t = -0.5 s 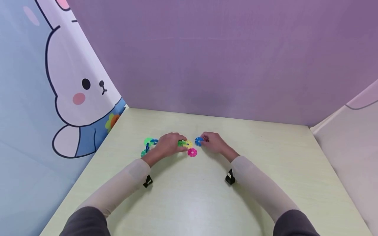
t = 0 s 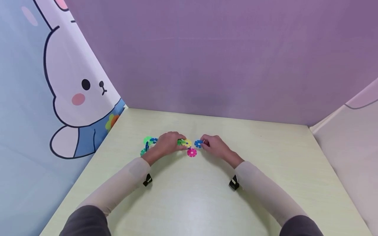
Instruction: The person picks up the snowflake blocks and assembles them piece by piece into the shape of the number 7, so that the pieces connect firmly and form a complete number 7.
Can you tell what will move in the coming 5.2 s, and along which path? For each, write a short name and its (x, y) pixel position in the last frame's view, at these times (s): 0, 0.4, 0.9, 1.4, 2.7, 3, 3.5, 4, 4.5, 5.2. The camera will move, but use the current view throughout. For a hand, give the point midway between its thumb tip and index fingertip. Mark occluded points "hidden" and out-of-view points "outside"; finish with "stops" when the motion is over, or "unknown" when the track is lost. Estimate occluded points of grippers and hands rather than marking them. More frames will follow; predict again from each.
multicolored snowflake block chain: (181, 142) (181, 142) (183, 143) (183, 141) (185, 137) (184, 136) (183, 134) (181, 135) stops
blue snowflake block: (198, 144) (197, 144) (197, 145) (197, 144) (199, 139) (198, 138) (197, 136) (194, 137) stops
left hand: (186, 145) (187, 145) (188, 145) (189, 144) (190, 140) (190, 139) (189, 137) (186, 138) stops
right hand: (200, 145) (198, 145) (197, 145) (197, 144) (201, 141) (201, 146) (196, 152) (192, 156) stops

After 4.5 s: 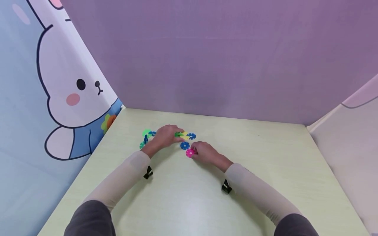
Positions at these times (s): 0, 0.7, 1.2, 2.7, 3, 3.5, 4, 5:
pink snowflake block: (191, 153) (190, 154) (190, 154) (200, 140) stops
right hand: (190, 154) (190, 154) (191, 155) (201, 139) stops

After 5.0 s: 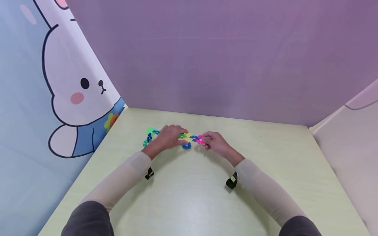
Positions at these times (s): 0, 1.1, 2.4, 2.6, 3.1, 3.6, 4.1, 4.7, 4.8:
multicolored snowflake block chain: (181, 136) (164, 132) (151, 128) (148, 128) (145, 130) stops
blue snowflake block: (194, 138) (194, 139) (181, 130) (178, 130) (175, 131) stops
pink snowflake block: (201, 140) (200, 141) (186, 131) (184, 131) (181, 132) stops
left hand: (187, 139) (199, 142) (184, 133) (183, 133) (179, 133) stops
right hand: (200, 138) (200, 139) (202, 137) (201, 136) (195, 140) (188, 143) stops

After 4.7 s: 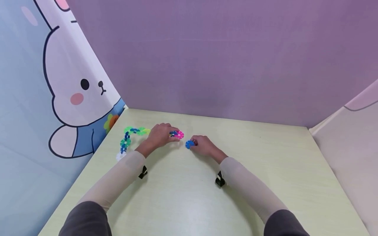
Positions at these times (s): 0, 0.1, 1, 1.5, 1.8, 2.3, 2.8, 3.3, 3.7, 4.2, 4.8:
multicolored snowflake block chain: (143, 132) (143, 132) (145, 132) (145, 132) (145, 132) (146, 131) (148, 130) (151, 130) (154, 130) (173, 129) (183, 129)
blue snowflake block: (174, 134) (174, 134) (176, 134) (175, 135) (175, 135) (176, 135) (177, 134) (180, 135) (183, 135) (191, 135) (202, 139)
pink snowflake block: (180, 135) (180, 135) (181, 135) (181, 136) (181, 136) (182, 136) (182, 136) (185, 136) (189, 138) (197, 138) (208, 143)
blue snowflake block: (190, 144) (190, 143) (190, 137) (189, 137) (189, 137) (188, 136) (189, 135) (191, 136) (196, 138) (203, 140) (214, 145)
left hand: (178, 137) (178, 137) (180, 137) (180, 138) (180, 138) (181, 138) (182, 137) (184, 137) (183, 135) (169, 124) (158, 125)
right hand: (189, 146) (189, 145) (189, 139) (189, 139) (188, 139) (188, 139) (187, 138) (190, 140) (195, 142) (203, 144) (213, 148)

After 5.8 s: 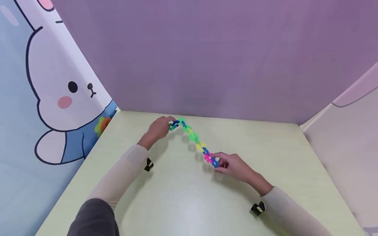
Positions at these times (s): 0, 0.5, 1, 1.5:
multicolored snowflake block chain: (191, 134) (204, 144) (208, 151) (208, 153)
blue snowflake block: (206, 152) (207, 165) (208, 171) (208, 172)
pink snowflake block: (209, 158) (207, 172) (205, 180) (205, 181)
blue snowflake block: (215, 163) (211, 180) (208, 188) (208, 188)
left hand: (171, 123) (189, 126) (199, 130) (199, 132)
right hand: (212, 165) (208, 184) (205, 191) (205, 191)

